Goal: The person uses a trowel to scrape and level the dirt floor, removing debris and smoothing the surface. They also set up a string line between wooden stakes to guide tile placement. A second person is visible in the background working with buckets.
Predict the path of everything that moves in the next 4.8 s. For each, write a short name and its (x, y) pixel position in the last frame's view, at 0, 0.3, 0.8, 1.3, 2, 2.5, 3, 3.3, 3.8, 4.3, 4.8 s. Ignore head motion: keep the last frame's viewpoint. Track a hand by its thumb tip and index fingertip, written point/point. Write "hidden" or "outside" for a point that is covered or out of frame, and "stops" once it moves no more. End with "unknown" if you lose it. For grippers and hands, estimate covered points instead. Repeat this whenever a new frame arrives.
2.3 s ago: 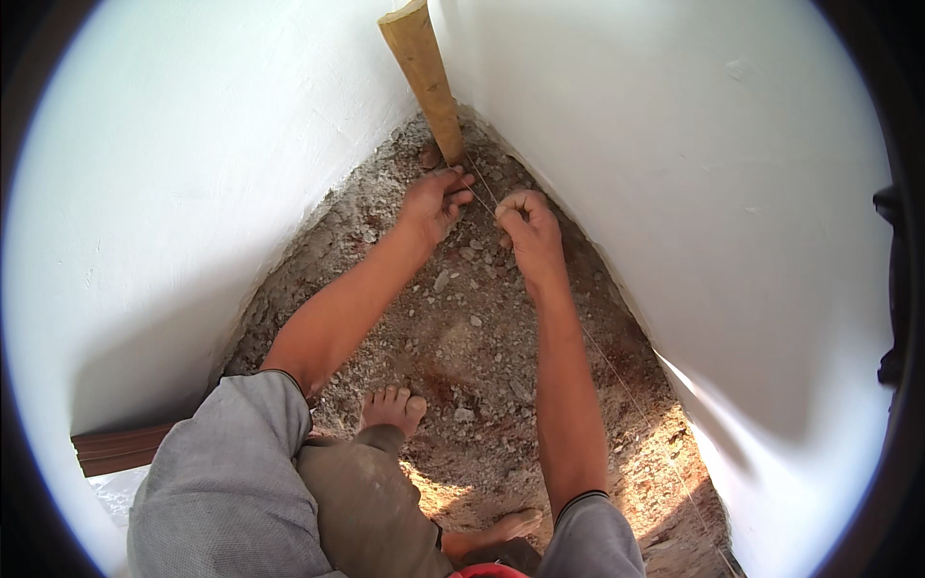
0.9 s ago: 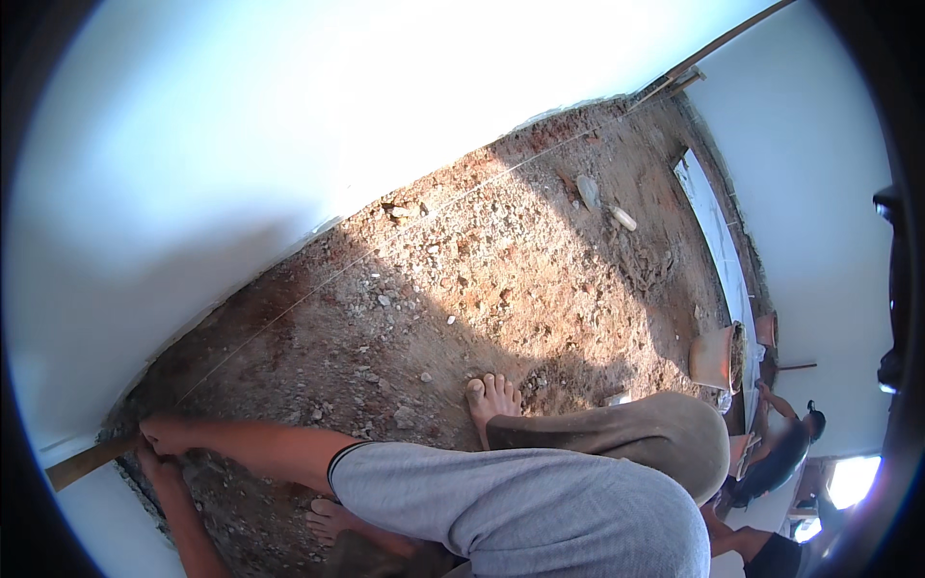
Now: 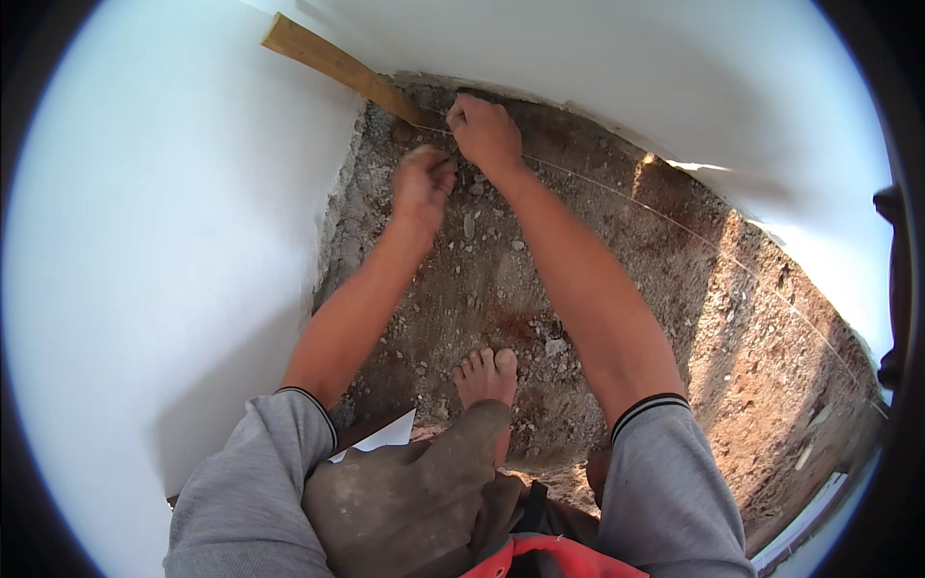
thin white string line: (665, 218) (662, 219) (670, 222) (675, 224) (691, 234) (694, 241) (705, 249) (706, 245) (707, 251) (709, 252) (726, 256)
left hand: (424, 149)/(430, 146) (403, 127)/(401, 122) (403, 127)/(403, 125) (408, 126)/(407, 125) (433, 124)/(433, 123) (391, 133)/(396, 127) (391, 134)/(395, 129) (398, 139)/(403, 134) stops
right hand: (457, 120)/(455, 121) (461, 120)/(457, 115) (457, 112)/(446, 103) (464, 120)/(455, 118) (470, 139)/(475, 129) (481, 156)/(479, 150) (488, 158)/(488, 156) (478, 150)/(478, 147) (462, 157)/(469, 138) (471, 167)/(478, 147) (510, 166)/(515, 146)

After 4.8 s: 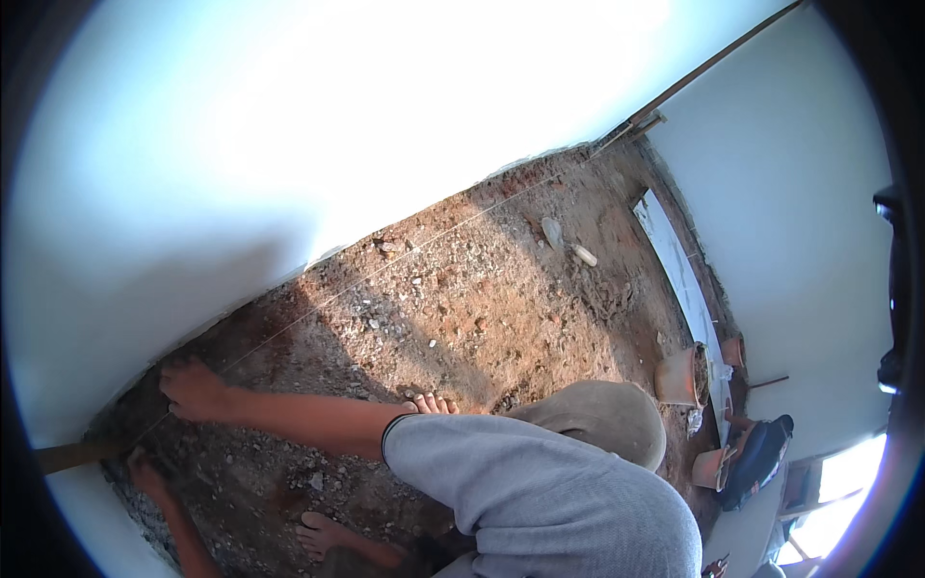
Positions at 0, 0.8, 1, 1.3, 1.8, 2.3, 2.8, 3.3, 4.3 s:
thin white string line: (361, 280) (355, 287) (341, 304) (279, 341) (259, 351) (265, 342) (338, 293) (355, 284) (255, 351)
right hand: (184, 409)/(175, 393) (164, 409)/(163, 397) (120, 430)/(125, 424) (133, 437)/(136, 430) (138, 426)/(134, 420) (137, 428)/(125, 427) (134, 432)/(130, 428) (131, 429)/(127, 427) (136, 438)/(138, 435)

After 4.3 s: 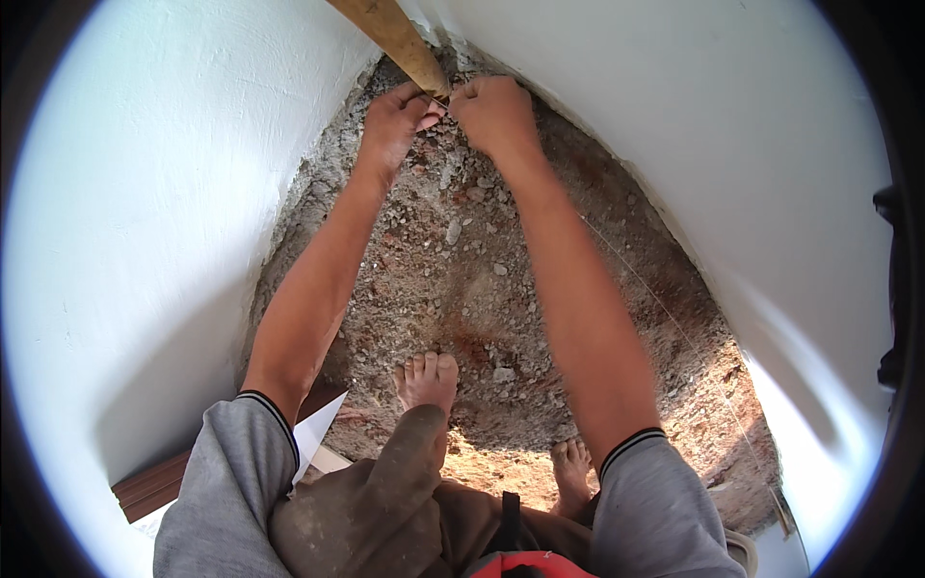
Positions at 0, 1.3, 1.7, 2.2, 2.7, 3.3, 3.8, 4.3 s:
thin white string line: (650, 292) (669, 315) (663, 310) (634, 274) (620, 263) (654, 300) (642, 286) (632, 274)
left hand: (429, 98)/(440, 94) (413, 104)/(420, 92) (422, 95)/(426, 92) (419, 97)/(427, 94) (424, 83)/(428, 82) (426, 54)/(435, 46) (431, 56)/(441, 49) (438, 59)/(451, 59)
right hand: (452, 105)/(455, 105) (465, 85)/(465, 80) (463, 71)/(457, 78) (452, 119)/(462, 109) (396, 107)/(405, 105) (458, 58)/(436, 69) (457, 70)/(444, 86) (467, 95)/(473, 98)

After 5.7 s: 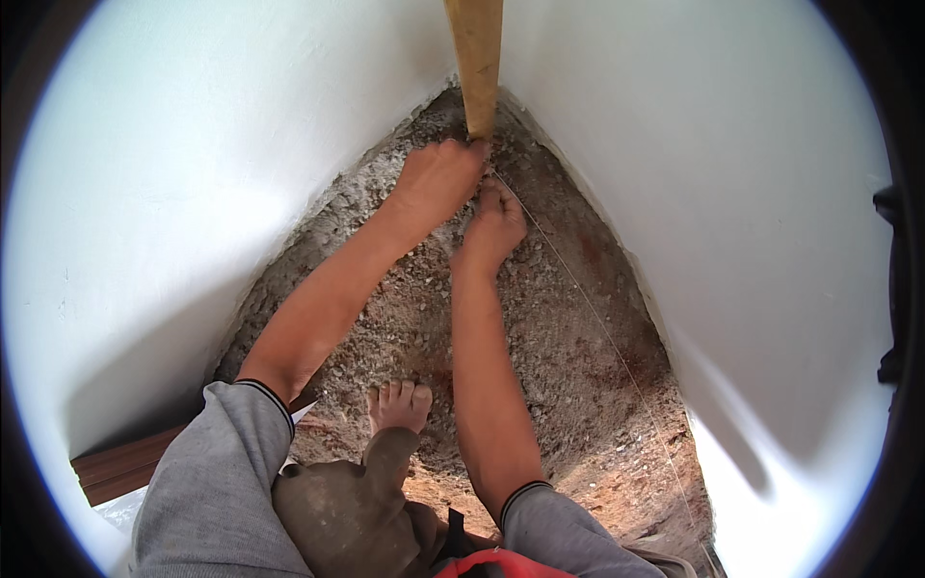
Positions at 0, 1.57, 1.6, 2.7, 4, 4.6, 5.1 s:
thin white string line: (610, 338) (621, 351) (623, 352) (623, 347) (616, 331) (611, 338) (611, 345)
right hand: (491, 184)/(485, 177) (528, 155)/(531, 166) (520, 152)/(524, 169) (502, 146)/(500, 138) (494, 186)/(504, 185) (471, 182)/(478, 182) (500, 194)/(502, 180)

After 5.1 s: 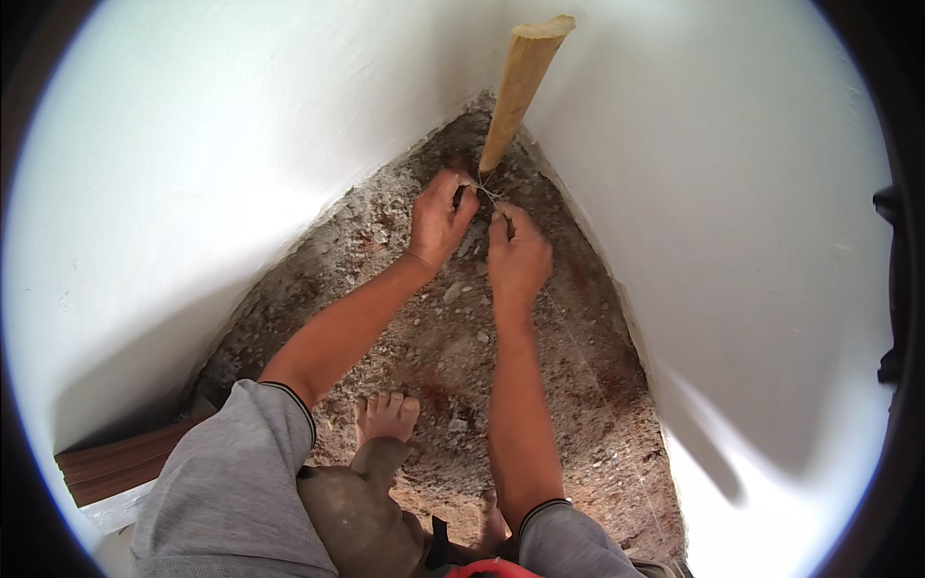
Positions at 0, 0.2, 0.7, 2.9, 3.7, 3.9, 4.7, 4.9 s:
thin white string line: (588, 367) (590, 365) (592, 362) hidden (666, 472) (666, 472) (661, 502) (664, 513)
left hand: (470, 190)/(470, 183) (467, 185)/(463, 181) (462, 168)/(458, 166) (497, 122)/(493, 127) (816, 492)/(820, 462) (688, 559)/(686, 553) (665, 529)/(668, 522) (667, 537)/(673, 531)
right hand: (500, 219)/(502, 206) (496, 217)/(497, 201) (493, 212)/(492, 197) outside (505, 577)/outside outside outside (489, 577)/outside

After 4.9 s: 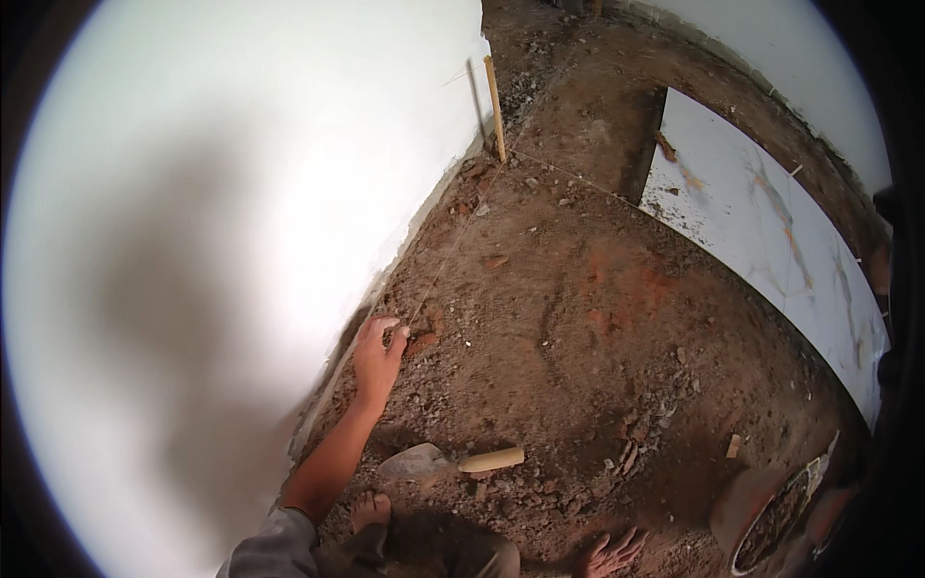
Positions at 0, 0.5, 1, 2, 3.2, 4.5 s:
thin white string line: (408, 327) (396, 348) (397, 345) (444, 256) stops
left hand: (405, 330)/(394, 323) (397, 351)/(388, 350) (395, 348)/(386, 343) (412, 359)/(404, 328) (404, 352)/(389, 327) (441, 398)/(432, 366)

